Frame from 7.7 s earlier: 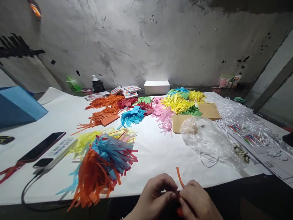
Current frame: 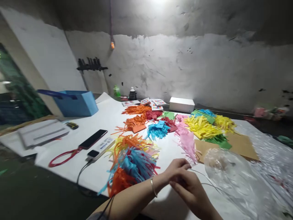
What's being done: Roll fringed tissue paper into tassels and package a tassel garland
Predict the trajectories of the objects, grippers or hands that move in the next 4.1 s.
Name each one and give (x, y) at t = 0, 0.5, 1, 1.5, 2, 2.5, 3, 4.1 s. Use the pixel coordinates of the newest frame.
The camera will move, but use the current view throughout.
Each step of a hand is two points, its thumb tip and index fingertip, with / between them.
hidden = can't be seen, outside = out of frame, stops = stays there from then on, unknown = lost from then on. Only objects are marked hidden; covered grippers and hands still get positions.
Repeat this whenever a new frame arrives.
bunch of multicolored tassels: (130, 164) (133, 157) (135, 151) stops
white garland ribbon: (201, 178) (189, 180) (177, 182) (209, 182) (207, 183) stops
metal threading needle: hidden hidden hidden (202, 191) (207, 206) (208, 206) (202, 207) (194, 202)

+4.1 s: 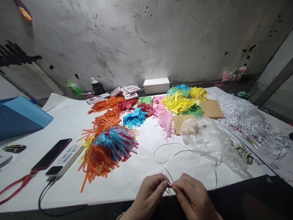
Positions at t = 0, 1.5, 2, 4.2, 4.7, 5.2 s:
bunch of multicolored tassels: (109, 150) (109, 150) (109, 150) (105, 143) (100, 153) (98, 153)
white garland ribbon: (175, 154) (175, 154) (176, 154) hidden hidden (166, 154)
metal threading needle: (164, 177) (165, 181) (170, 185) hidden hidden hidden
green paper tassel: hidden hidden hidden (109, 156) (108, 164) (103, 166)
left hand: (168, 181)/(171, 192) (162, 172)/(164, 179) (164, 176)/(166, 183) (100, 136)/(102, 134) (113, 145)/(113, 144) (128, 158)/(130, 160)
right hand: (177, 188)/(172, 192) (174, 189)/(171, 193) (164, 199)/(166, 186) unknown

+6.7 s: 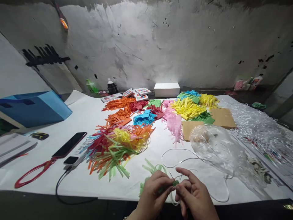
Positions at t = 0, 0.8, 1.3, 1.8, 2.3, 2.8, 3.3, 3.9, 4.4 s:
white garland ribbon: (185, 165) hidden hidden (193, 161) (197, 163) (199, 162) (196, 161) (191, 160) (192, 159)
metal threading needle: (172, 177) hidden hidden (170, 171) (166, 159) (172, 163) (173, 165) (170, 176) (171, 180)
yellow paper tassel: (122, 136) (122, 136) (117, 136) (143, 154) (161, 177) (162, 180) (163, 189) (162, 191) (165, 188)
left hand: (173, 186)/(176, 185) (146, 144)/(151, 141) (130, 139)/(129, 141) (140, 150)/(140, 153) (156, 168)/(159, 154) (152, 159)/(151, 161) (167, 178)/(169, 182) (166, 180)/(167, 184) (166, 182)/(168, 181)

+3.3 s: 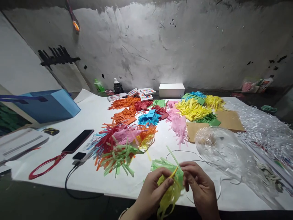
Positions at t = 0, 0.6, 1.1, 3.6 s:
white garland ribbon: (204, 164) (198, 162) (199, 161) (198, 166)
metal threading needle: (179, 166) (176, 177) (177, 180) (187, 204)
yellow paper tassel: (169, 189) (169, 191) (171, 188) outside
pink paper tassel: (125, 135) (125, 135) (125, 135) (177, 219)
left hand: (174, 178)/(175, 182) (172, 180)/(173, 184) (172, 182)/(174, 181) (182, 200)/(179, 207)
right hand: (184, 174)/(180, 175) (179, 184)/(175, 186) (178, 182)/(176, 185) (189, 212)/(184, 214)

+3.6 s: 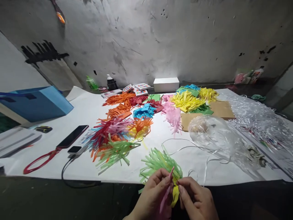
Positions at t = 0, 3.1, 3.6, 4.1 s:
red paper tassel: (101, 133) (101, 133) (92, 116) (158, 161)
left hand: (171, 176)/(169, 183) (122, 130)/(123, 128) (95, 112)/(93, 111) (151, 162)/(153, 161)

